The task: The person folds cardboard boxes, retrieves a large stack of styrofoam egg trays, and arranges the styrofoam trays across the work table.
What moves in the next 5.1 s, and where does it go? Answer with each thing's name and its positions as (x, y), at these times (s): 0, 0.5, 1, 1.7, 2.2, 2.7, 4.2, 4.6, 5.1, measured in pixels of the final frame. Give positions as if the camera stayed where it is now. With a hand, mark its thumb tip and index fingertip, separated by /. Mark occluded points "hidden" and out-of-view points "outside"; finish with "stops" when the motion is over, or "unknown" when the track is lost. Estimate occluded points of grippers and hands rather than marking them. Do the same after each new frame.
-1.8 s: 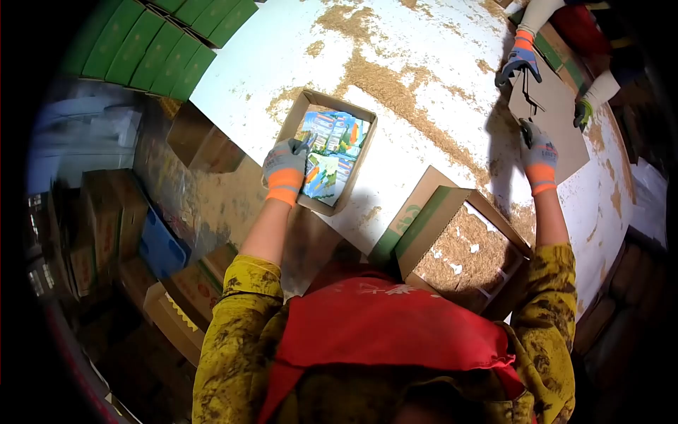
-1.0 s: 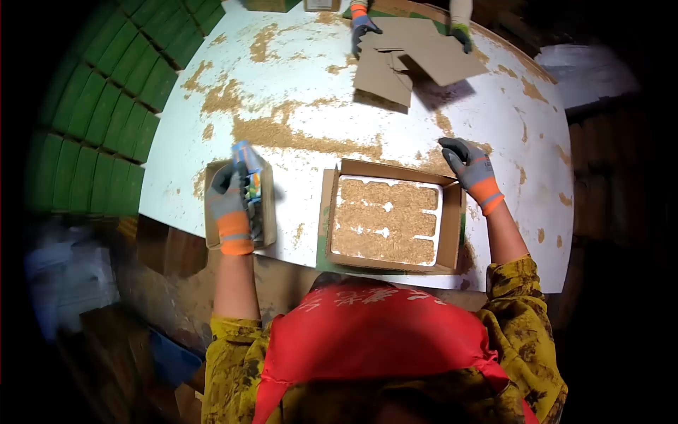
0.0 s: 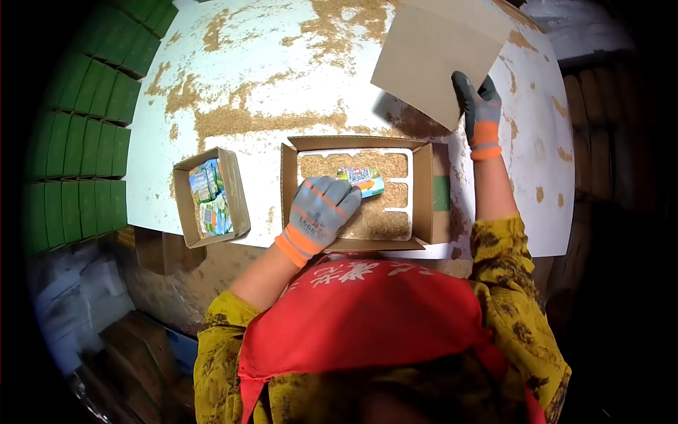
small cardboard box of colorful leaflets: (211, 197) (211, 197) (211, 197) (211, 197) (211, 197) (211, 197) (211, 197) (207, 198) (225, 200)
colorful leaflets: (361, 181) (358, 194) (348, 185) (344, 172) (352, 191) (183, 151) hidden hidden hidden
plain brown cardboard sheet: (440, 58) (427, 96) (427, 105) (427, 101) (429, 108) (352, 159) (382, 177) (325, 74) hidden
open green and brown box with foam tray: (360, 194) (360, 194) (360, 194) (360, 194) (360, 194) (360, 194) (369, 175) (307, 75) (223, 13)
left hand: (345, 203)/(354, 192) (322, 182)/(326, 174) (351, 196)/(339, 187) (332, 183)/(330, 167) (345, 198)/(332, 190) (187, 168)/(181, 155) (296, 180)/(293, 161) (193, 199)/(168, 191) (190, 219)/(189, 215)
right hand: (457, 74)/(463, 66) (464, 158)/(465, 138) (462, 170)/(464, 153) (461, 169)/(466, 152) (466, 178)/(470, 160) (423, 215)/(403, 195) (418, 185)/(411, 170) (336, 92)/(335, 91) (235, 59)/(245, 49)

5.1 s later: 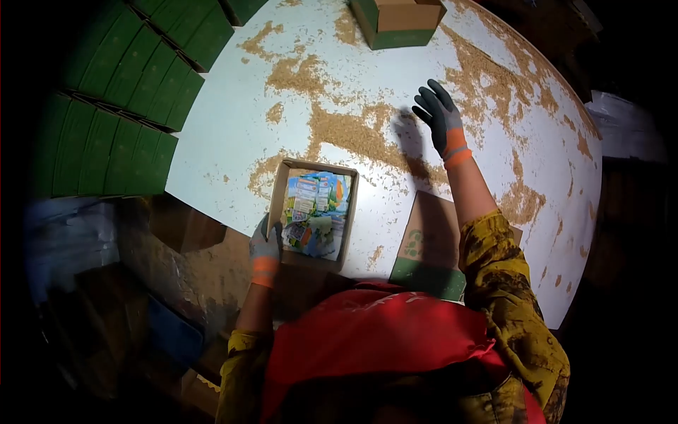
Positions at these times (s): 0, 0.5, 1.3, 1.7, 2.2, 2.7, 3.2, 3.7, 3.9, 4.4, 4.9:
small cardboard box of colorful leaflets: (312, 214) (192, 171) (206, 185) (206, 185) (200, 177) (192, 168) stops
flattened green and brown carton: (434, 249) (443, 256) (414, 232) (427, 239) (275, 147) (502, 214) (337, 57) (316, 26) (285, 54) (513, 96) (396, 65)
left hand: (273, 226)/(268, 218) (177, 194)/(184, 197) (377, 229)/(356, 206) (386, 234)/(389, 223) (230, 228)/(203, 205) (280, 196)/(267, 170) (277, 189)/(270, 168) (279, 190)/(271, 168) (279, 189)/(270, 166) (289, 182)/(278, 159) (367, 124)/(356, 103)
right hand: (428, 94)/(429, 82) (505, 288)/(516, 285) (449, 313)/(450, 296) (478, 341)/(485, 331) (295, 238)/(301, 229) (487, 261)/(496, 253) (339, 86)/(347, 89) (310, 82)/(306, 47) (310, 81)/(292, 61) (516, 137)/(523, 116) (477, 109)/(475, 87)

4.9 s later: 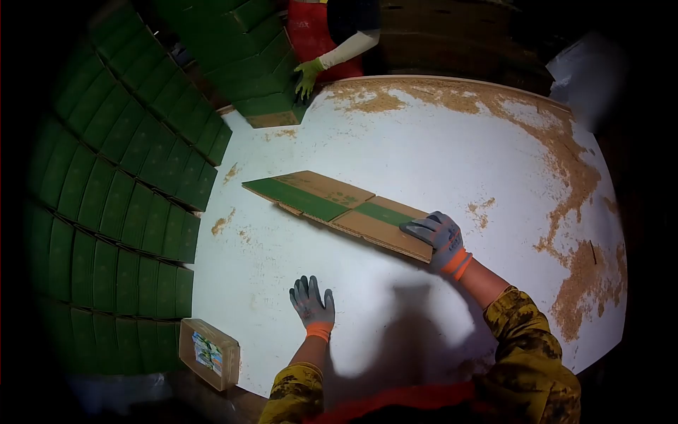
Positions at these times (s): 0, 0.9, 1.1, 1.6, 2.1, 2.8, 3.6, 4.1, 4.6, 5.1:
flattened green and brown carton: (339, 212) (327, 142) (331, 124) (435, 119) (546, 142) (559, 268) (600, 301) (580, 283) (628, 214) (562, 197)
left hand: (328, 294)/(311, 278) (329, 293)/(313, 276) (329, 293)/(314, 276) (327, 293)/(315, 276) (324, 294)/(314, 278) (389, 381)/(384, 366) (511, 371)/(514, 357) (557, 348)/(554, 335) (564, 311)/(555, 303) (561, 310)/(555, 299)
right hand: (416, 248)/(404, 226) (375, 153)/(364, 143) (368, 137)/(361, 126) (480, 148)/(473, 132) (558, 199)/(560, 177) (556, 347)/(561, 329) (602, 339)/(607, 324) (600, 313)/(598, 300) (623, 249)/(624, 238) (576, 217)/(570, 208)

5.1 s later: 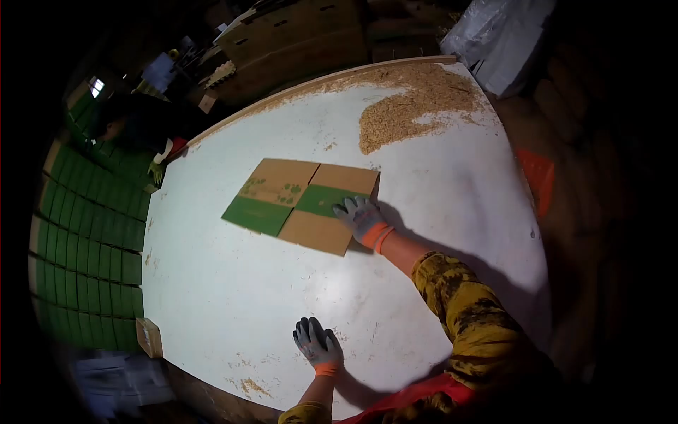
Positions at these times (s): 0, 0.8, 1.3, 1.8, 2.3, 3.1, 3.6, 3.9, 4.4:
small cardboard box of colorful leaflets: (148, 337) (148, 337) (148, 337) (148, 337) (148, 337) (153, 329) outside outside outside
flattened green and brown carton: (302, 201) (287, 152) (431, 95) (396, 216) (226, 410) outside outside outside outside
left hand: (327, 334)/(311, 319) (328, 333)/(311, 317) (329, 334)/(310, 318) (324, 334)/(311, 323) outside/(241, 419) outside outside outside outside
right hand: (351, 217)/(341, 206) (323, 156)/(313, 148) (483, 129)/(475, 112) (477, 260)/(468, 245) outside (163, 339)/(159, 332) (194, 422)/outside outside outside

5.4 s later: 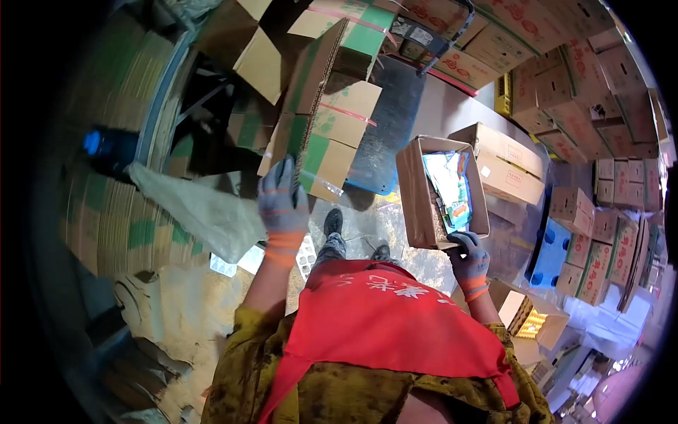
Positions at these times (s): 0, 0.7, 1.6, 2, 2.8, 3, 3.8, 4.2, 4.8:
small cardboard box of colorful leaflets: (443, 192) (382, 141) hidden hidden hidden hidden hidden hidden hidden
flattened green and brown carton: (305, 106) (316, 130) hidden hidden hidden hidden hidden hidden hidden
left hand: (294, 186)/(286, 158) (274, 143)/(271, 131) (428, 268)/(427, 260) (485, 337)/(481, 335) outside outside (583, 404)/(586, 406) (586, 355)/(587, 353) (598, 340)/(598, 337)
right hand: (450, 248)/(451, 236) (389, 193)/(389, 176) (455, 350)/(454, 343) (429, 406)/(426, 402) outside outside (571, 418)/(574, 420) (578, 377)/(580, 376) (587, 356)/(587, 355)

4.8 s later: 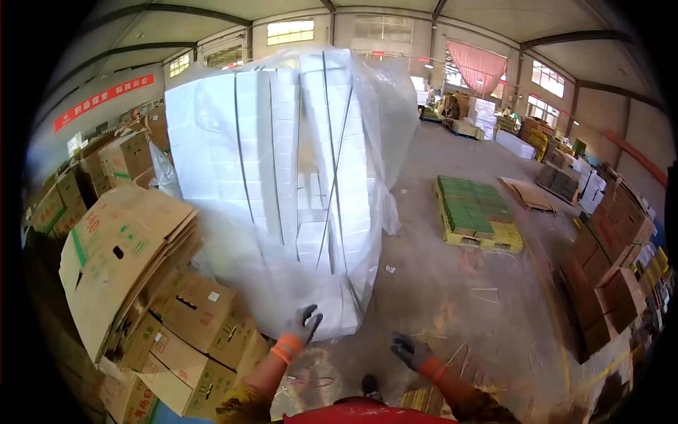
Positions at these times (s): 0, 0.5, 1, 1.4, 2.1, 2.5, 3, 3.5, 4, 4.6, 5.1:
tall strapped stack of white styrofoam trays: (339, 175) (339, 175) (339, 175) (339, 175) (339, 175) (339, 175) (339, 175) (339, 175) (339, 175) (344, 98) (350, 102)
left hand: (317, 317)/(311, 308) (303, 223)/(296, 217) (319, 202)/(313, 197) (337, 191)/(318, 184) (319, 87)/(301, 75) (303, 165)/(299, 157) (329, 271)/(320, 267) (347, 157)/(325, 143) (332, 80)/(309, 68) (333, 60)/(316, 47) (336, 61)/(320, 50)
right hand: (392, 348)/(394, 335) (372, 171)/(368, 167) (365, 143)/(363, 139) (342, 141)/(339, 127) (350, 83)/(364, 63) (341, 182)/(334, 172) (337, 247)/(330, 243) (357, 149)/(353, 140) (355, 84)/(367, 69) (354, 37)/(354, 35) (360, 59)/(360, 53)

